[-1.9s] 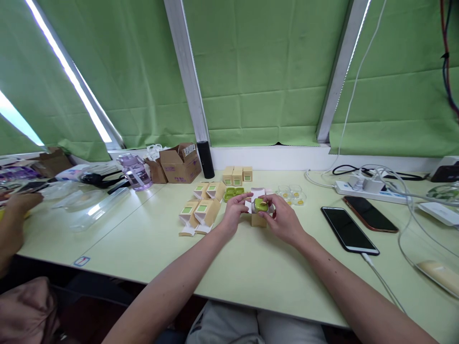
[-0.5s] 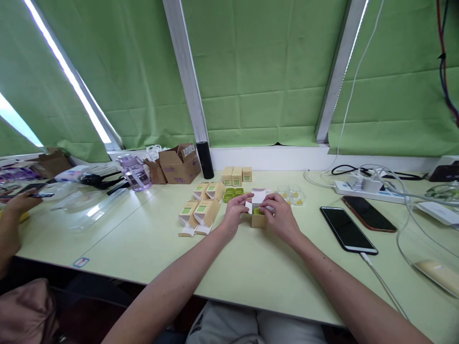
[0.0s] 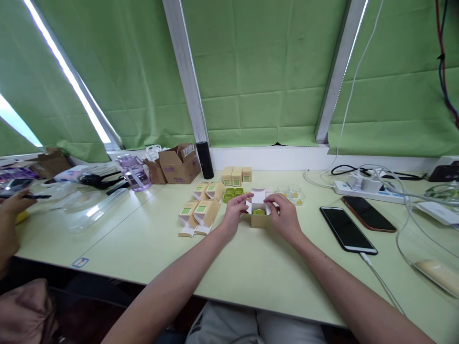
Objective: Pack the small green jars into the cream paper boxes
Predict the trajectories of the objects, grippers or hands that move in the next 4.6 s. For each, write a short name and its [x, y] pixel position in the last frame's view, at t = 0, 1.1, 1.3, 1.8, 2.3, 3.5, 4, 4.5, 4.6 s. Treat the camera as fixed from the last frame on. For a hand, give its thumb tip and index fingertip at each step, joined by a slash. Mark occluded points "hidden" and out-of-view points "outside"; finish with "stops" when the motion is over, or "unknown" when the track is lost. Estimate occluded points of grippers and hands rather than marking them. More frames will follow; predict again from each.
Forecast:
left hand: [249, 210]/[254, 196] [251, 208]/[253, 197] [253, 208]/[253, 197] [259, 209]/[253, 197] stops
right hand: [269, 203]/[264, 205] [271, 201]/[273, 199] [271, 202]/[273, 198] [272, 206]/[273, 198] [272, 209]/[272, 198] [263, 207]/[269, 199] stops

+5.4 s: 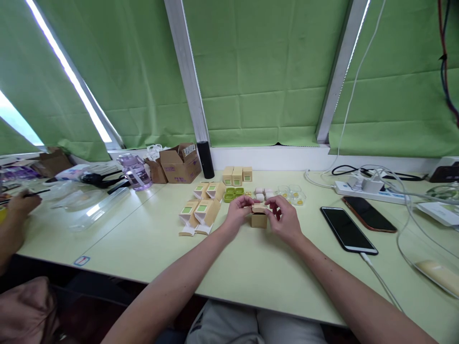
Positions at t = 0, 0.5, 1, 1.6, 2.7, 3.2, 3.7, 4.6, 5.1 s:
cream paper box: [259, 217] [259, 217] [259, 217] [259, 217] [259, 215] [260, 213] [261, 212] [259, 182] [250, 180]
left hand: [256, 210]/[252, 205] [256, 203]/[254, 202] [258, 209]/[255, 202] [257, 211]/[255, 201] [252, 205]/[250, 197] [251, 207]/[250, 197] [249, 206]/[248, 197] [257, 186]/[263, 175] [249, 179]/[252, 173]
right hand: [266, 211]/[266, 207] [266, 213]/[266, 213] [268, 215]/[266, 216] [269, 217]/[268, 220] [272, 211]/[271, 205] [272, 212]/[268, 203] [278, 210]/[273, 206] [274, 212]/[271, 208] [273, 212]/[271, 206]

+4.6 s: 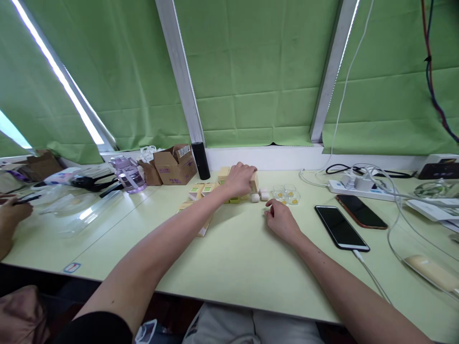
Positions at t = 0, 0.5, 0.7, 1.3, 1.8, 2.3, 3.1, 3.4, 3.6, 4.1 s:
cream paper box: [253, 183] [245, 181] [245, 183] hidden hidden hidden [242, 179] stops
left hand: [251, 187]/[258, 175] [244, 180]/[247, 173] [244, 182]/[247, 176] [246, 188]/[249, 182] [246, 190]/[249, 182] [247, 189]/[249, 182] [230, 200]/[235, 197] unknown

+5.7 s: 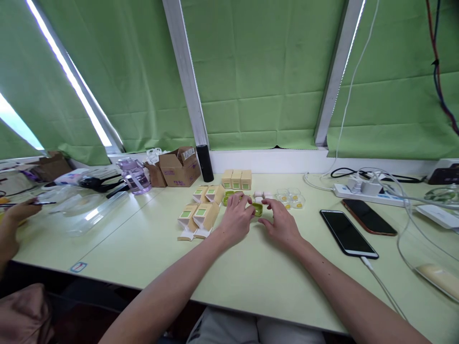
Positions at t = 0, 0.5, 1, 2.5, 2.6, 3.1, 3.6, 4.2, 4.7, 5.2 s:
left hand: [249, 213]/[253, 216] [248, 212]/[255, 203] [251, 214]/[256, 201] [252, 207]/[250, 199] [252, 207]/[250, 200] [250, 205]/[249, 204] [247, 206]/[251, 204] [248, 207]/[252, 205] [254, 213]/[254, 198] [256, 216]/[264, 205]
right hand: [263, 218]/[262, 204] [264, 213]/[266, 199] [263, 213]/[265, 199] [265, 213]/[262, 195] [264, 214]/[261, 195] [261, 215]/[257, 198] [259, 213]/[260, 199] [260, 211]/[261, 200] [261, 210]/[259, 205] [259, 211]/[257, 206]

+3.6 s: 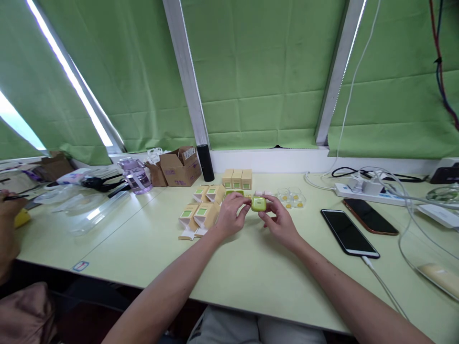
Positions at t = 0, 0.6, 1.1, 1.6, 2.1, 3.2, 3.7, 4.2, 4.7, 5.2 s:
green square jar lid: [259, 204] [259, 203] [260, 207] [260, 211] [244, 194] [247, 193] [252, 197] [254, 201] stops
small gold pin: hidden hidden hidden hidden hidden hidden [262, 203] [271, 203] stops
left hand: [248, 205]/[252, 204] [249, 207]/[252, 204] [255, 212]/[254, 198] [257, 215]/[264, 205] [244, 201]/[240, 188] [248, 200]/[242, 188] [251, 205]/[247, 192] [254, 209]/[251, 196] stops
right hand: [259, 212]/[260, 198] [261, 211]/[261, 199] [261, 209]/[259, 205] [259, 210]/[258, 205] [262, 216]/[253, 210] [263, 220]/[256, 225] [268, 205]/[261, 203] [274, 196]/[272, 202] [272, 199]/[274, 198] [268, 204]/[269, 200]

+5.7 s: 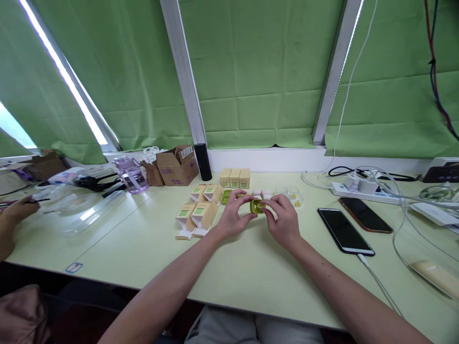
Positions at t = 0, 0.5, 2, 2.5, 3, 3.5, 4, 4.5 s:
left hand: [256, 215]/[255, 200] [257, 217]/[258, 201] [257, 217]/[259, 202] [256, 215]/[256, 199] [252, 205]/[252, 204] [254, 206]/[254, 209] stops
right hand: [266, 207]/[260, 204] [266, 208]/[260, 208] [265, 210]/[258, 210] [262, 214]/[257, 196] [264, 211]/[264, 193] [263, 211]/[260, 200] stops

